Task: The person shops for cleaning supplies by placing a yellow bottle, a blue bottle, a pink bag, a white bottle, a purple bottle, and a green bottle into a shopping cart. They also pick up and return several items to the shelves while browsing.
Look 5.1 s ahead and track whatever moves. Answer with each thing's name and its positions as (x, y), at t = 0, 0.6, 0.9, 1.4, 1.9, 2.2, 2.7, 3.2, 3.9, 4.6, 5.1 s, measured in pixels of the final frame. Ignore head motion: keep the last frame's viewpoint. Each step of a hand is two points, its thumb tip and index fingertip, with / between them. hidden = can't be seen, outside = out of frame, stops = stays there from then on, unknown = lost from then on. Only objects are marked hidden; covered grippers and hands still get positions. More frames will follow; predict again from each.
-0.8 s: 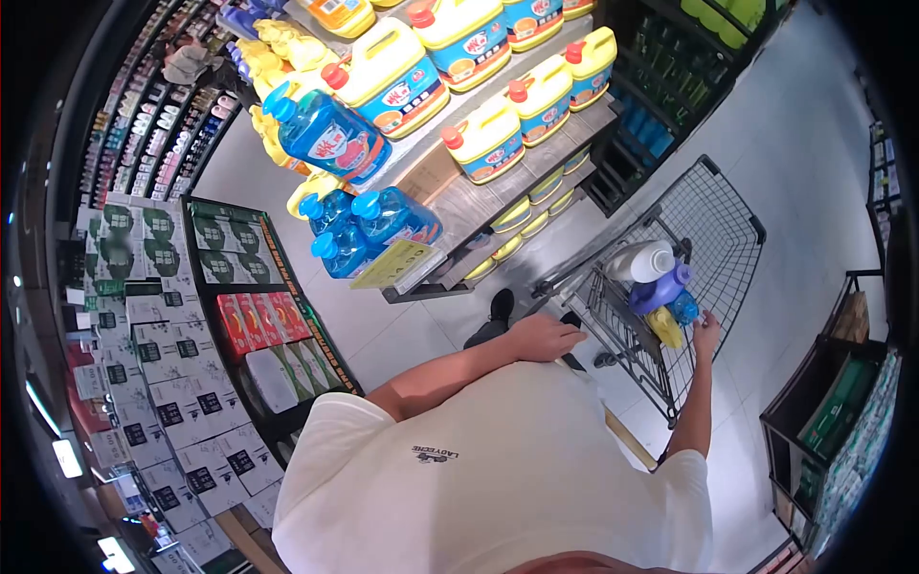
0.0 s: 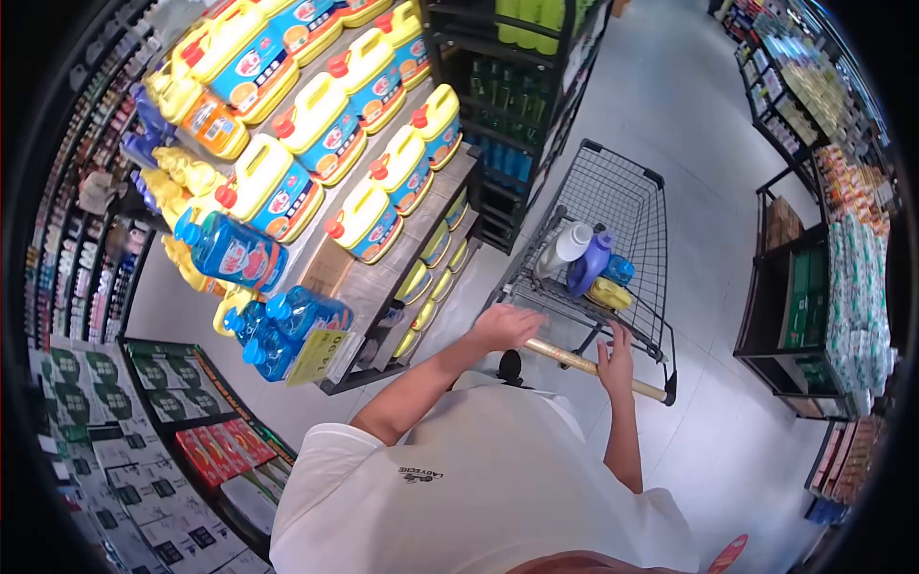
metal shopping cart: (600, 251) (620, 227) (608, 198) (582, 162) (592, 137) (599, 141) (600, 117) (624, 106) (664, 129) (667, 143) (680, 132)
small yellow detergent jug with red cap: (438, 126) (438, 126) (438, 126) (438, 126) (438, 126) (448, 140) (524, 137) (640, 144) (642, 184) (625, 210) (653, 121)
left hand: (536, 327)/(543, 320) (551, 285)/(549, 283) (564, 277)/(557, 273) (570, 276)/(573, 263) (571, 252)/(574, 252) (577, 240)/(577, 241) (532, 206)/(519, 183) (587, 211)/(578, 183) (586, 241)/(579, 238) (587, 239)/(585, 238) (601, 231)/(598, 232)
right hand: (603, 341)/(612, 322) (627, 303)/(634, 281) (650, 288)/(657, 268) (501, 152)/(492, 142) (447, 106)/(429, 96) (463, 139)/(440, 114) (525, 82)/(516, 57) (649, 105)/(651, 81) (650, 169)/(652, 163) (643, 201)/(641, 193) (670, 190)/(669, 182)

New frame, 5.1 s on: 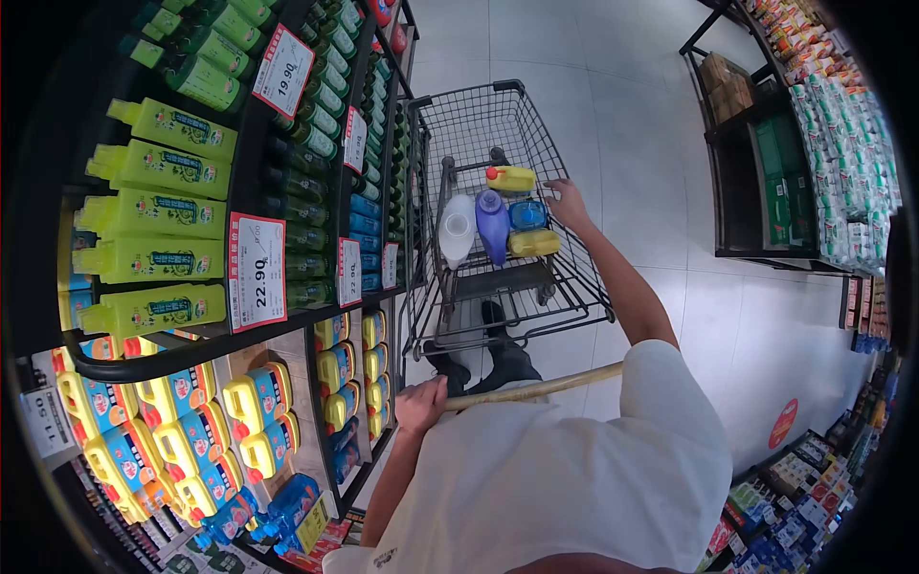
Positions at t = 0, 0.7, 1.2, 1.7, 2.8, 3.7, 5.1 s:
metal shopping cart: (491, 215) (513, 159) (489, 94) (450, 41) (457, 3) (466, 3) outside
lime green spray bottle: (158, 307) (158, 307) (158, 307) (158, 307) (158, 307) (173, 336) (401, 86)
left hand: (443, 381)/(441, 384) (457, 291)/(453, 294) (446, 190)/(436, 202) (442, 126)/(436, 136) (339, 129)/(329, 110) (143, 297)/(102, 338) (374, 31)/(329, 44)
right hand: (549, 198)/(545, 183) (583, 244)/(587, 227) (568, 160)/(569, 158) (560, 109)/(564, 111) (453, 109)/(443, 98) (452, 111)/(456, 100) (435, 46)/(417, 68)

